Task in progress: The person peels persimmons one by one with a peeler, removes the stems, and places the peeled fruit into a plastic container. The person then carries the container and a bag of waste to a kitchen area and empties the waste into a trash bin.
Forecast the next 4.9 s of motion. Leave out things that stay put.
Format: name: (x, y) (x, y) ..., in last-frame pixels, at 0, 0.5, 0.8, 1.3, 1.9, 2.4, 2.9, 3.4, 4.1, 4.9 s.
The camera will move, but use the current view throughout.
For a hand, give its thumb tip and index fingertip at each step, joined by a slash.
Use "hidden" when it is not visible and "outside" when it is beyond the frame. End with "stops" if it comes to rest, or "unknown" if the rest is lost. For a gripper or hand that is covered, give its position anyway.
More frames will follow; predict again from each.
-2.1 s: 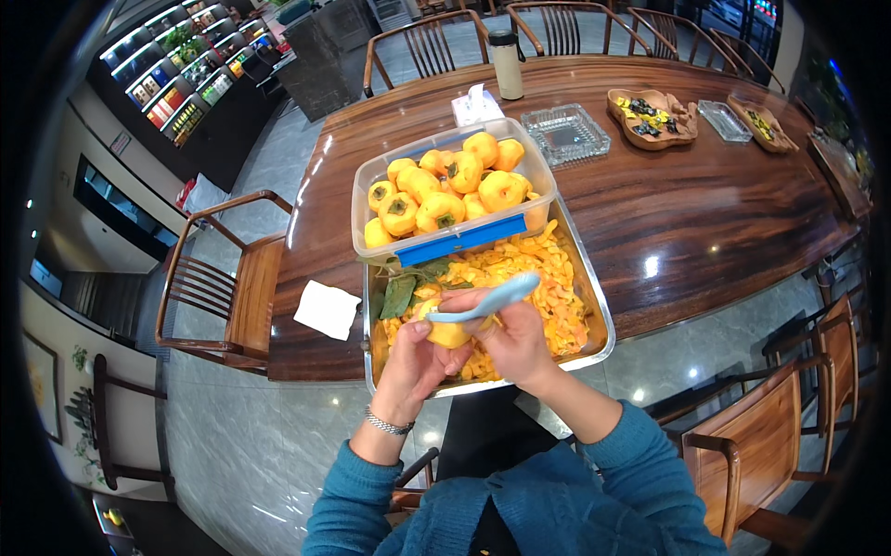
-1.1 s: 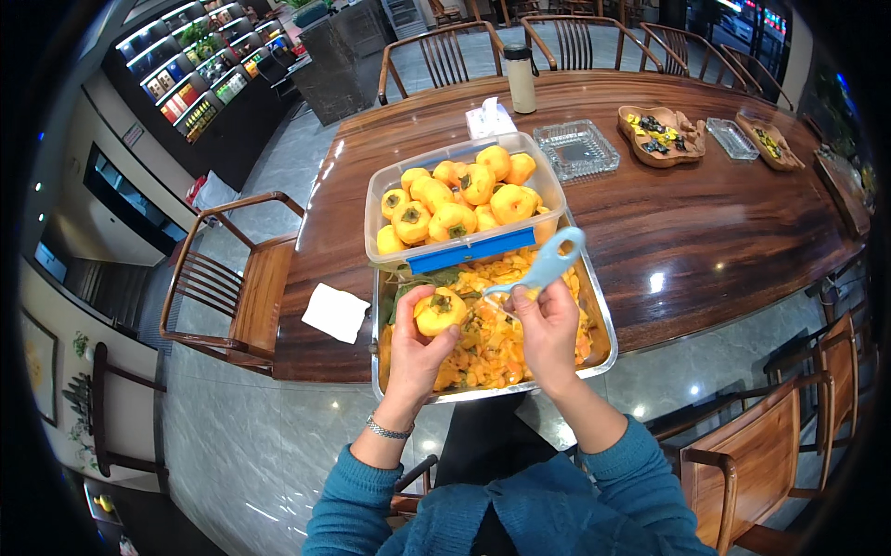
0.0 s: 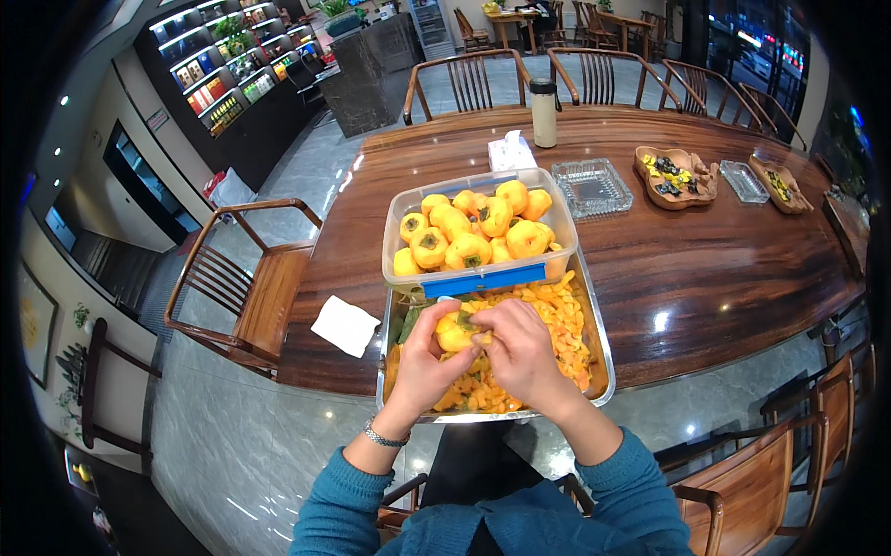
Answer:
light blue peeler: (447, 302) (478, 322) (469, 316) (477, 313) stops
peeled yellow persimmon: (457, 331) (453, 250) (493, 240) (492, 233) hidden hidden hidden hidden (489, 226) (489, 226)
orange persimmon with green calyx: hidden hidden hidden hidden hidden hidden outside outside (406, 363) (401, 371)
twig with green leaves: hidden hidden hidden hidden hidden outside outside outside (467, 342) (397, 328)
left hand: (474, 351)/(458, 307) (462, 263)/(451, 220) (436, 277)/(431, 258) (441, 372)/(441, 345) (371, 476)/(365, 462) outside outside outside (437, 395)/(417, 321) (420, 394)/(399, 346)
right hand: (492, 337)/(486, 329) (495, 345)/(489, 334) (487, 338)/(492, 316) (501, 259)/(487, 240) (459, 228)/(451, 223) (492, 264)/(483, 260) (537, 270)/(525, 252) (509, 295)/(497, 278) (446, 365)/(447, 331) (461, 338)/(463, 320)

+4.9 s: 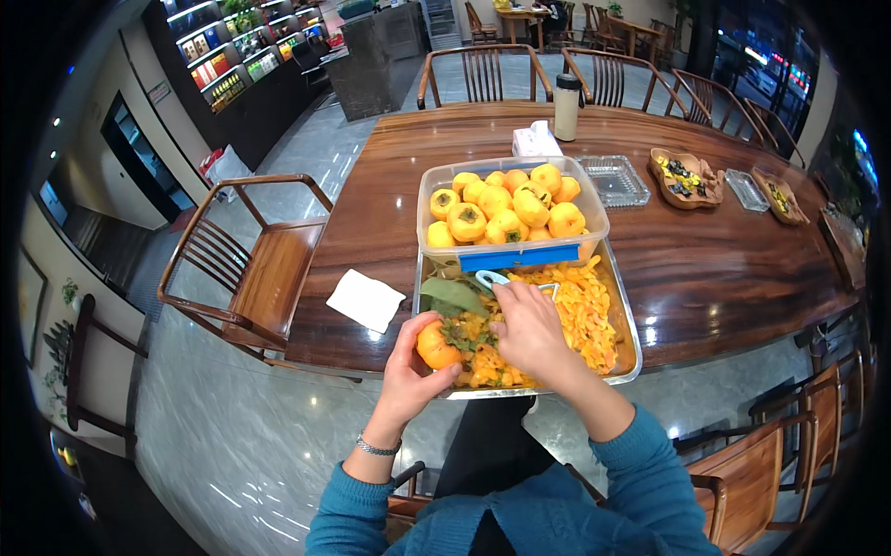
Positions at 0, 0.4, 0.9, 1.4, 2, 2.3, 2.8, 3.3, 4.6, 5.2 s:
orange persimmon with green calyx: (439, 345) (462, 354) (460, 341) (462, 339) (466, 340) (466, 342) (450, 324) (465, 328) (476, 326) (439, 314)
left hand: (458, 369)/(437, 318) (480, 369)/(454, 326) (479, 359)/(460, 322) (482, 364)/(457, 315) (477, 363)/(467, 314) (464, 366)/(467, 311) (467, 344)/(446, 302) (483, 350)/(464, 301) (492, 347)/(475, 299) (460, 320)/(444, 291)
right hand: (498, 313)/(501, 295) (485, 311)/(484, 310) (477, 321)/(484, 318) (479, 332)/(485, 325) (487, 328)/(490, 321) (487, 330)/(481, 319) (505, 325)/(508, 317) (493, 321)/(499, 318) (499, 322)/(504, 317) (515, 297)/(522, 283)

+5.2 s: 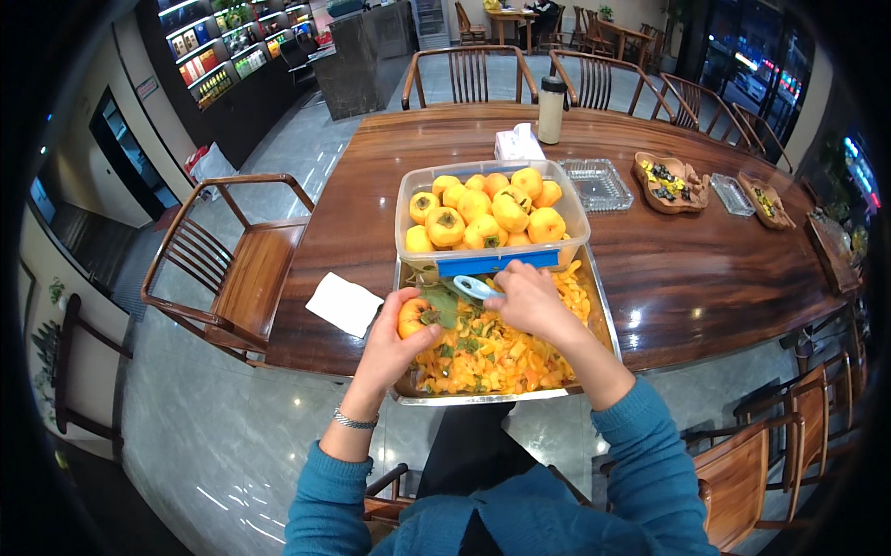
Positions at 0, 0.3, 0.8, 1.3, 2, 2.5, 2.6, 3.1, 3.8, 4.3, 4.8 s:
light blue peeler: (480, 289) (520, 265) (536, 280) (535, 329) (545, 318) (564, 292) (562, 297) (573, 289) (524, 283) (528, 270) (546, 271)
orange persimmon with green calyx: (416, 320) (439, 325) (487, 328) (475, 322) (482, 328) (484, 319) (482, 318) (482, 319) (477, 330) (461, 315) (464, 316)
left hand: (437, 326)/(422, 297) (426, 301)/(436, 293) (499, 322)/(491, 300) (485, 318)/(484, 301) (487, 312)/(488, 301) (497, 320)/(484, 291) (498, 323)/(485, 291) (481, 317)/(481, 291) (461, 312)/(475, 300) (442, 300)/(462, 296) (445, 308)/(457, 291)
right hand: (494, 302)/(502, 289) (528, 271)/(534, 270) (528, 286)/(527, 276) (513, 341)/(498, 311) (518, 330)/(512, 307) (537, 297)/(530, 307) (533, 300)/(524, 310) (566, 286)/(545, 290) (501, 298)/(498, 301) (514, 281)/(506, 281) (525, 276)/(520, 272)

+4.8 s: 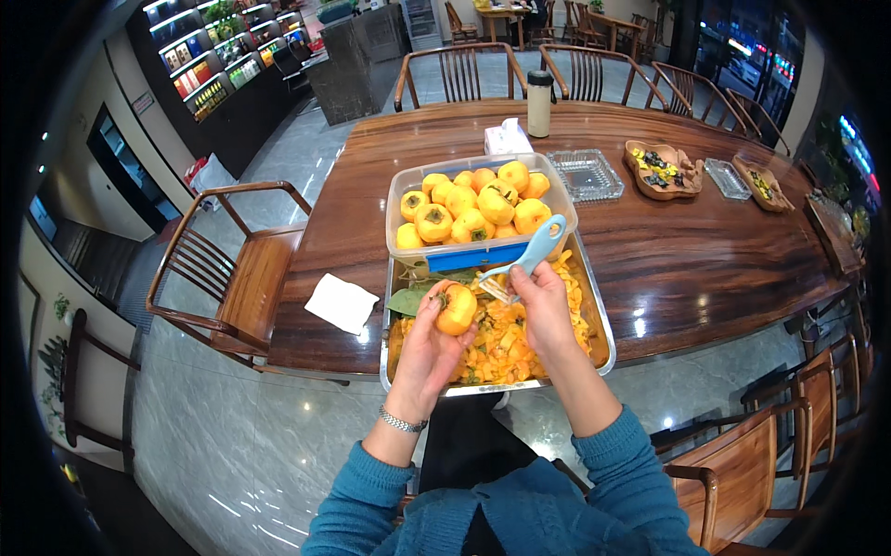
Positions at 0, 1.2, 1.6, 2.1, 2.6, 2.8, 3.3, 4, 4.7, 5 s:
light blue peeler: (526, 259) (529, 261) (492, 270) (517, 264) (534, 243) (530, 249) (502, 270) (511, 274) (518, 275) (542, 263)
orange persimmon with green calyx: (454, 309) (462, 311) (458, 321) (448, 314) (463, 318) (463, 314) (472, 328) (477, 323) (472, 315) (471, 316)
left hand: (435, 302)/(447, 285) (442, 298)/(460, 294) (440, 303)/(451, 291) (422, 301)/(452, 297) (441, 309)/(466, 295) (450, 313)/(458, 289) (474, 333)/(472, 304) (459, 309)/(466, 292) (451, 306)/(469, 294) (452, 307)/(470, 292)
right hand: (512, 266)/(507, 263) (511, 275)/(504, 268) (485, 275)/(472, 275) (502, 276)/(492, 270) (511, 257)/(505, 255) (516, 266)/(509, 258) (499, 279)/(489, 284) (499, 286)/(489, 279) (514, 279)/(500, 276) (532, 265)/(521, 262)

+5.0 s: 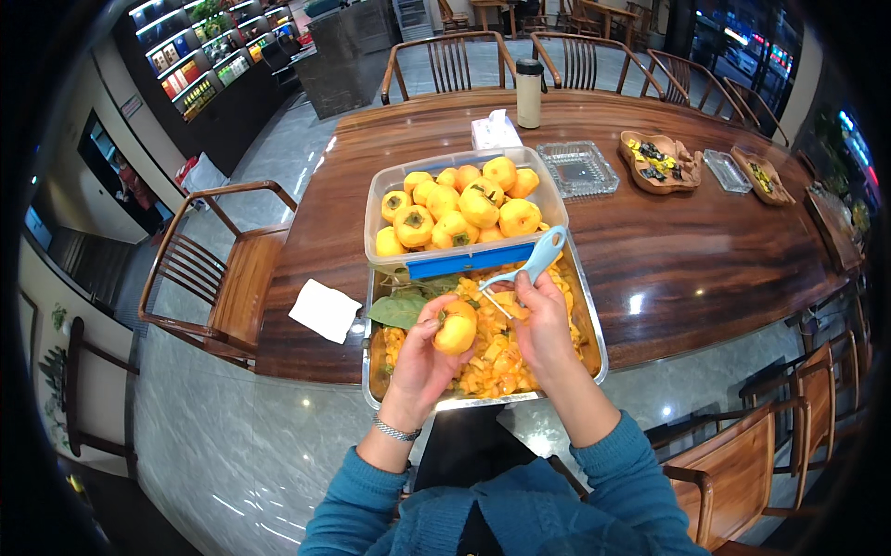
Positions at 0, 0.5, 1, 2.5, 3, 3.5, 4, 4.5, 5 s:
light blue peeler: (529, 270) (498, 269) (509, 274) (528, 267) (499, 277) (500, 283) stops
orange persimmon with green calyx: (454, 327) (470, 342) (463, 335) (463, 324) (465, 346) (463, 337) stops
left hand: (433, 318)/(452, 300) (458, 338)/(467, 309) (446, 330)/(459, 307) (443, 327)/(461, 295) (458, 354)/(467, 317) (450, 327)/(460, 305) (439, 312)/(454, 304) (432, 310)/(454, 301) (432, 311)/(457, 308)
right hand: (518, 272)/(506, 268) (489, 280)/(482, 278) (497, 281)/(488, 276) (521, 271)/(507, 261) (494, 286)/(483, 291) (491, 299)/(478, 293) (493, 295)/(480, 290) stops

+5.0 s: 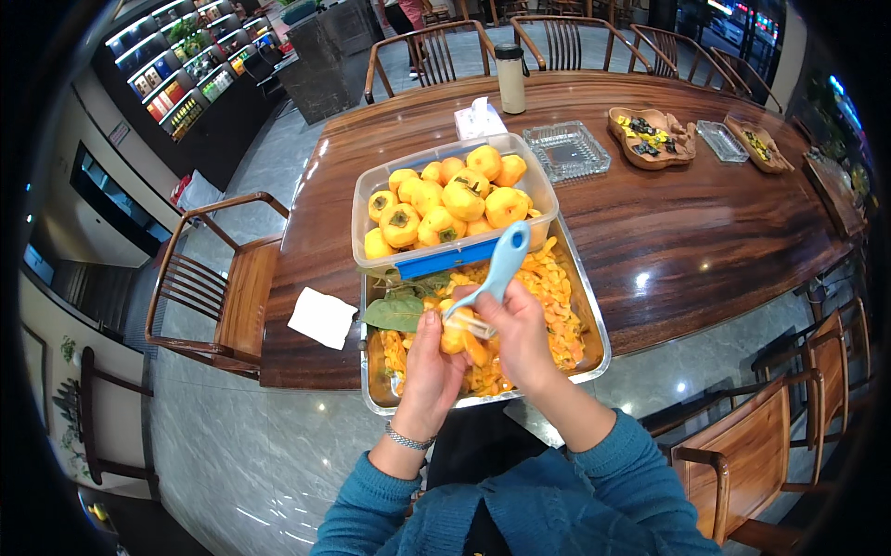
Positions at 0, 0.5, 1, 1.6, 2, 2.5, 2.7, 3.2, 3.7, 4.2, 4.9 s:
light blue peeler: (496, 278) (509, 267) (487, 270) (509, 276) (501, 272) (508, 260) (522, 255) (511, 257) (534, 254) (529, 268) (494, 280)
orange persimmon with green calyx: (454, 329) (457, 330) (459, 332) (457, 328) (462, 335) (446, 317) (446, 324) (468, 315) (454, 334) (434, 318) (456, 341)
left hand: (424, 311)/(450, 305) (425, 311)/(458, 301) (470, 346)/(457, 307) (474, 357)/(446, 304) (469, 357)/(446, 312) (430, 329)/(447, 295) (439, 337)/(445, 300) (481, 319)/(471, 300) (440, 311)/(437, 286) (444, 340)/(439, 294) (473, 368)/(445, 308)
right hand: (483, 291)/(473, 281) (500, 268)/(489, 263) (481, 290)/(471, 284) (503, 277)/(489, 277) (496, 276)/(484, 272) (495, 281)/(493, 273) (506, 270)/(500, 267) (488, 276)/(489, 272) (512, 267)/(510, 260) (517, 272)/(509, 269) (489, 281)/(477, 284)

